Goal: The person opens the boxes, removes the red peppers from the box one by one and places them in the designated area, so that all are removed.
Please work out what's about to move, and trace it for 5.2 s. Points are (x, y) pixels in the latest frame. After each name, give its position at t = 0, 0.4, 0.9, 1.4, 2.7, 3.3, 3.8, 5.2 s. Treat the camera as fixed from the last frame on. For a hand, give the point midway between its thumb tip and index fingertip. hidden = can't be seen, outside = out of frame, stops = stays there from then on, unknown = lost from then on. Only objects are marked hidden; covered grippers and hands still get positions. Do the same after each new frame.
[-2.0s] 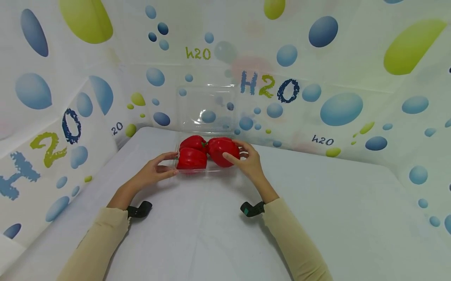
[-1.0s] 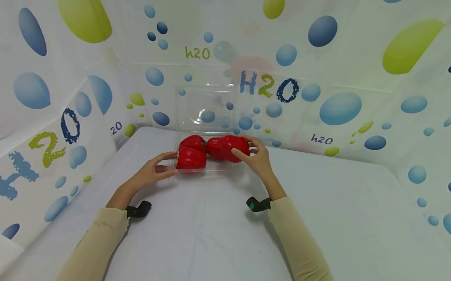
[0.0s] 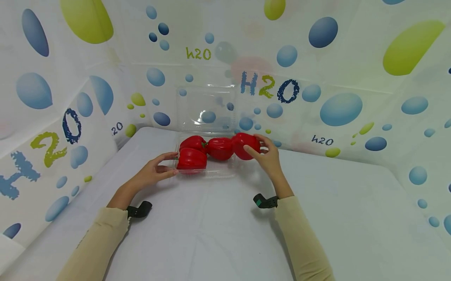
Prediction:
red bell pepper: (246, 147) (249, 146) (252, 148) (254, 149) (254, 154) stops
right hand: (245, 141) (248, 141) (251, 143) (253, 144) (249, 149) (248, 149) (249, 148) (239, 147)

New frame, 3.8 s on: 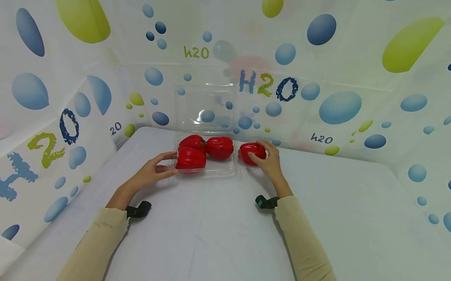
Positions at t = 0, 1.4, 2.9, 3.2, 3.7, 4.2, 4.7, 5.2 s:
right hand: (248, 147) (238, 146) (222, 155) (218, 157) (213, 160) (207, 160) (201, 159) (195, 160)

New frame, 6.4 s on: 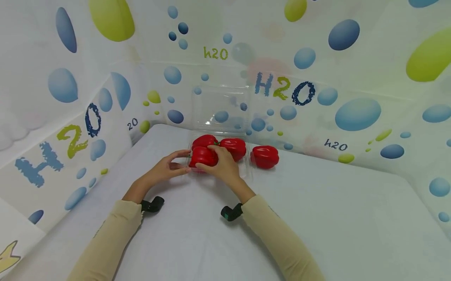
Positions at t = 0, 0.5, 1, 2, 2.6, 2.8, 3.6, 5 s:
red bell pepper: (204, 158) (204, 159) (205, 158) (206, 157) (206, 155) (207, 155) (212, 155) (227, 154)
right hand: (198, 156) (199, 156) (200, 155) (201, 154) (203, 152) (204, 152) (210, 152) (227, 153)

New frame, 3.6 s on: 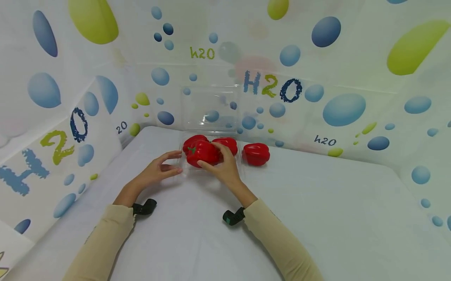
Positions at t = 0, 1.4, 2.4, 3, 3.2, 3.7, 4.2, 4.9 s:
red bell pepper: (203, 155) (218, 153) (227, 153) (232, 154) (233, 155) (239, 158) (247, 159) (255, 161)
right hand: (201, 152) (217, 152) (229, 152) (234, 155) (235, 156) (242, 157) (250, 159) (257, 160)

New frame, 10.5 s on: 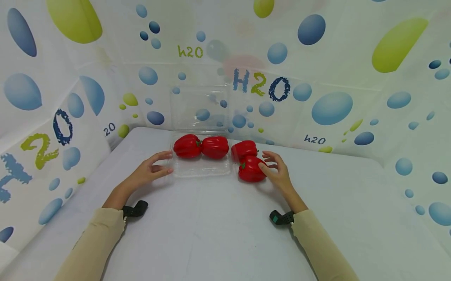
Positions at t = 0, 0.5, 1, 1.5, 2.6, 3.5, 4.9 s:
right hand: (256, 158) (255, 157) (253, 157) (250, 157) (229, 163) (216, 161) (211, 151)

